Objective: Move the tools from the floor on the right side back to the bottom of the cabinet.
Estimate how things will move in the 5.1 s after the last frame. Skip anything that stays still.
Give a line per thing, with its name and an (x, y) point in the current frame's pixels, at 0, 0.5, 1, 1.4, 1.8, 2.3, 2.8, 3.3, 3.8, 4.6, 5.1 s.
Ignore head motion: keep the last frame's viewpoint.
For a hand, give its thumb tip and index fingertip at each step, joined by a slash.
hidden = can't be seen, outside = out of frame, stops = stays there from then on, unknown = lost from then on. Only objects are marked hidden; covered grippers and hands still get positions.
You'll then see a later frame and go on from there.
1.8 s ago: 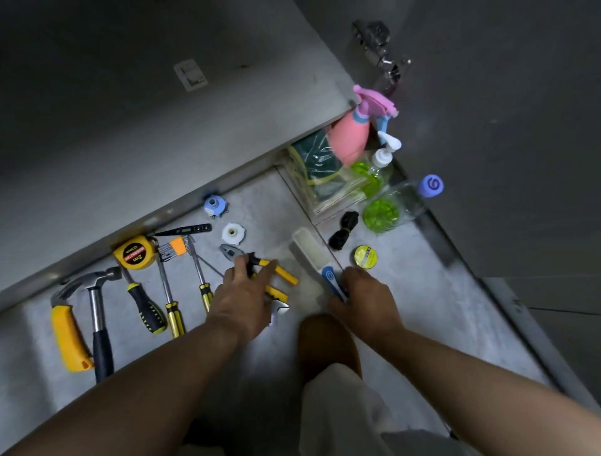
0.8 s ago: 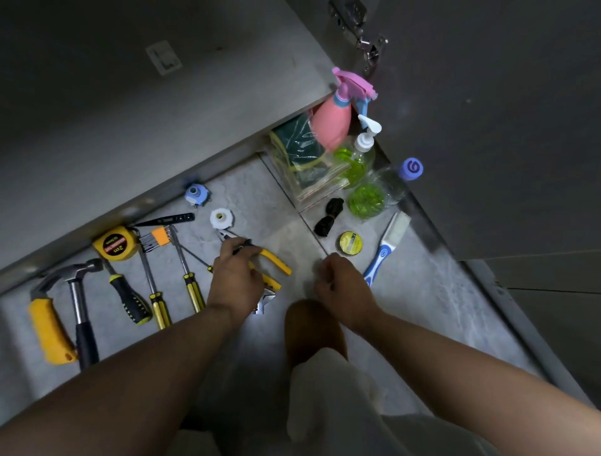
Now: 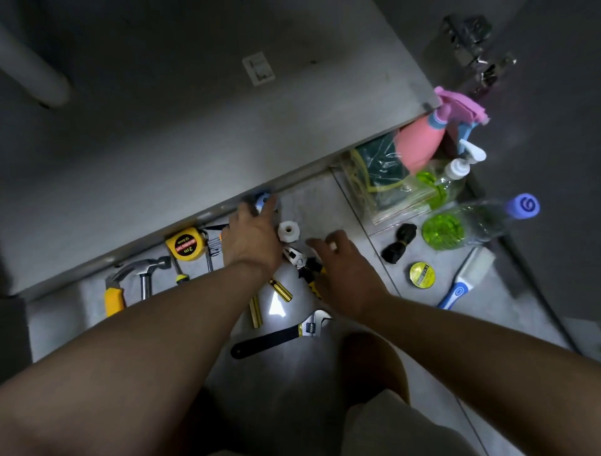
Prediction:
blue plastic tap connector: (263, 201) (288, 205) (325, 184) stops
white plastic tap connector: (288, 230) (321, 230) (338, 215) stops
hex key set in orange holder: (213, 244) (213, 244) (213, 244) (213, 244) (213, 244) (224, 240) (233, 260) (243, 260) (274, 271) (293, 230) (288, 204)
black voltage tester pen: (216, 227) (216, 227) (216, 227) (216, 227) (216, 227) (220, 228) (247, 235) (250, 242) (362, 266) (332, 271) (332, 271)
left hand: (271, 230)/(270, 193) (278, 217)/(288, 195) (295, 221)/(313, 193) (198, 291)/(219, 282) (225, 306)/(241, 259) (214, 281)/(232, 246) (218, 272)/(218, 248) (239, 267)/(235, 273) (271, 285)/(272, 287) (236, 263)/(247, 257) (183, 270)/(184, 227)
right hand: (313, 275)/(307, 240) (337, 231)/(329, 224) (341, 254)/(336, 225) (308, 343)/(298, 316) (308, 331)/(290, 318) (263, 244)/(239, 228) (272, 244)/(263, 222) (274, 256)/(278, 241) (370, 287)/(381, 280) (293, 242)/(309, 243) (292, 225)/(303, 207)

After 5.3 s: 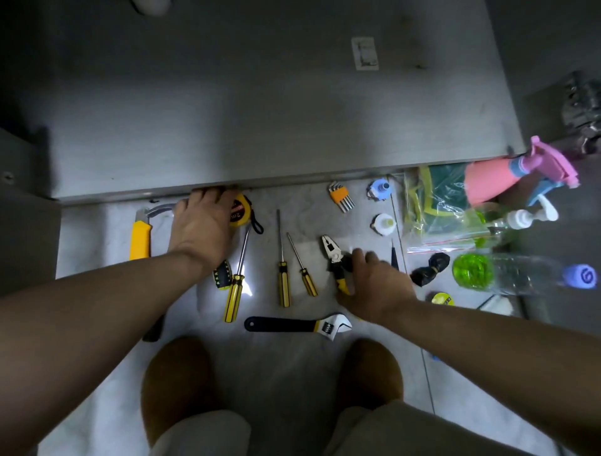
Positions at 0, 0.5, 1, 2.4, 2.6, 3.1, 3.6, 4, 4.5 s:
yellow-handled pliers: (339, 265) (317, 249) (310, 252) stops
black-handled adjustable wrench: (299, 325) (299, 325) (299, 325) (299, 325) (299, 325) (298, 327) (310, 338) (283, 336) (224, 262)
yellow tape measure: (237, 211) (287, 238) (333, 261) (351, 264) stops
claw hammer: (154, 327) (154, 327) (154, 327) (240, 260) (242, 260) (210, 255) (120, 269) (116, 269) (101, 272)
yellow utility knife: (140, 240) (140, 240) (140, 240) (217, 232) (221, 230) (204, 246) stops
left hand: (228, 226)/(234, 190) (284, 254)/(286, 218) (318, 275)/(326, 238) (249, 260)/(236, 259) (258, 258)/(236, 257) (209, 252)/(207, 276) (118, 270)/(119, 278) (130, 273)/(115, 276) (216, 238)/(227, 277)
right hand: (334, 287)/(353, 259) (315, 272)/(327, 249) (336, 256)/(337, 256) (302, 318)/(292, 303) (306, 318)/(296, 306) (311, 328)/(300, 300) (321, 338)/(300, 313) (306, 329)/(299, 331) (220, 249)/(224, 242)

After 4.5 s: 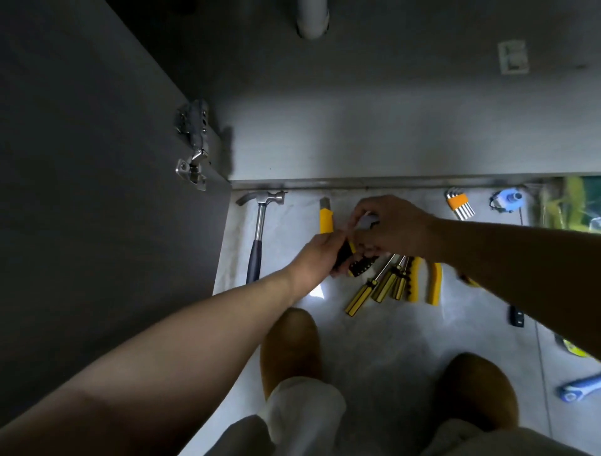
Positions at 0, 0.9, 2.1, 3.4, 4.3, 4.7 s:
yellow-handled pliers: (425, 270) (425, 270) (425, 270) (391, 246) (311, 242) (306, 240)
black-handled adjustable wrench: (347, 248) (292, 257) (294, 254) (290, 243) stops
claw hammer: (256, 241) (260, 220) (256, 241) stops
black-handled screwdriver with yellow dots: (364, 264) (364, 264) (378, 255) (433, 237) (433, 237) (422, 248)
left hand: (345, 226)/(350, 262) (272, 240)/(262, 228) (299, 260)/(291, 238) (374, 266)/(389, 262) (331, 248)/(309, 243) (326, 257)/(290, 239)
right hand: (348, 236)/(351, 231) (389, 257)/(387, 256) (394, 268)/(386, 240) (373, 249)/(392, 253) (403, 269)/(418, 269) (392, 269)/(408, 271)

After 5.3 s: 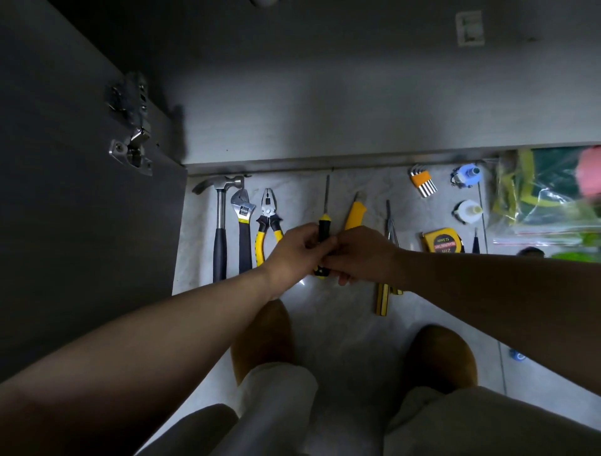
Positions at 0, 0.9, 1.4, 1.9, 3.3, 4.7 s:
yellow utility knife: (355, 215) (355, 215) (355, 215) (355, 231) (416, 217) (416, 217)
black-handled screwdriver with yellow dots: (324, 230) (306, 217) (297, 221) stops
long yellow striped screwdriver: (383, 287) (383, 287) (383, 287) (383, 287) (328, 226) (321, 226)
long yellow striped screwdriver: (396, 287) (382, 265) (349, 234) (320, 224) (348, 232) (342, 227)
small yellow striped screwdriver: hidden hidden hidden hidden (385, 244) (358, 223)
left hand: (335, 239)/(330, 248) (330, 239)/(316, 226) (348, 248)/(352, 230) (324, 238)/(316, 220) (337, 273)/(354, 237) (320, 265)/(329, 227)
right hand: (321, 258)/(328, 268) (380, 289)/(371, 280) (351, 254)/(343, 247) (348, 258)/(342, 235) (391, 290)/(397, 270) (363, 255)/(351, 229)

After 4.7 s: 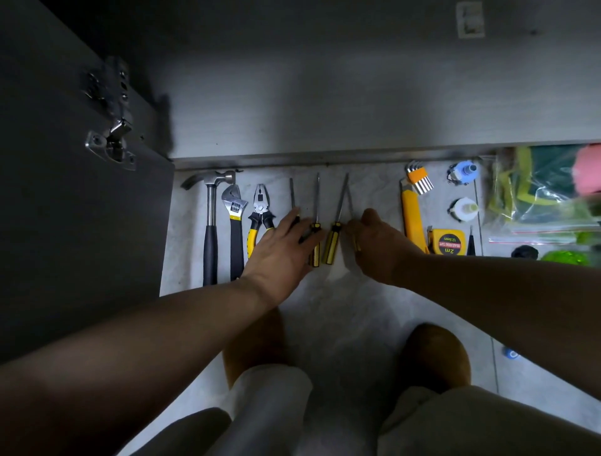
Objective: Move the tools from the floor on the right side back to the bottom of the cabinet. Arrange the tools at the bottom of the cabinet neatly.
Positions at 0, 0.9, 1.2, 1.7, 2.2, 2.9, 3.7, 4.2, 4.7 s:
claw hammer: (210, 226) (210, 226) (210, 226) (210, 226) (210, 226) (210, 226) (219, 221) (225, 234) (296, 203)
yellow utility knife: (412, 217) (412, 217) (410, 204) (394, 209) (396, 208) (397, 222) stops
long yellow striped screwdriver: (316, 224) (320, 206) (320, 206) (317, 215) (319, 216) (316, 227) stops
long yellow striped screwdriver: (337, 225) (344, 223) (345, 223) (345, 216) stops
small yellow striped screwdriver: (353, 221) (371, 222) (383, 221) (383, 221) (377, 224) (374, 217) stops
left hand: (314, 264)/(324, 225) (347, 259)/(354, 233) (343, 265)/(349, 225) (314, 261)/(330, 228) (321, 270)/(333, 227) (404, 223)/(400, 220) (212, 255)/(204, 243) (230, 275)/(228, 267) (283, 241)/(288, 245)
right hand: (358, 253)/(346, 227) (370, 255)/(365, 232) (401, 244)/(398, 211) (393, 255)/(388, 222) (389, 263)/(378, 238) outside (314, 260)/(306, 241) (287, 267)/(293, 266) (283, 205)/(279, 213)

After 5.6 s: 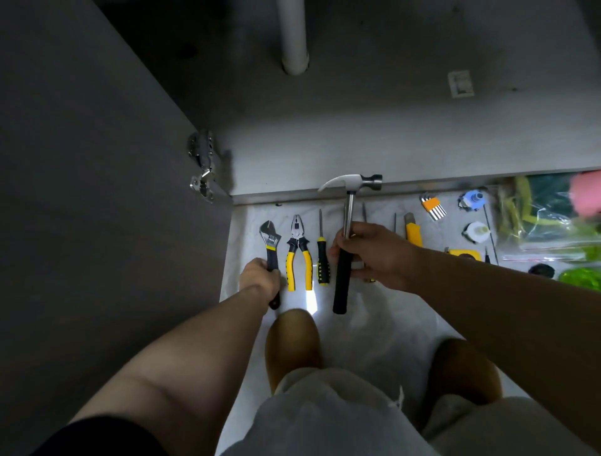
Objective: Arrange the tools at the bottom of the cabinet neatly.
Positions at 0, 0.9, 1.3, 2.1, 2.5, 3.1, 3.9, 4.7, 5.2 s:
black-handled adjustable wrench: (271, 260) outside outside (378, 145) (370, 157) (349, 161) (265, 126) stops
claw hammer: (346, 243) outside (512, 5) (249, 126) (240, 125) (238, 120) stops

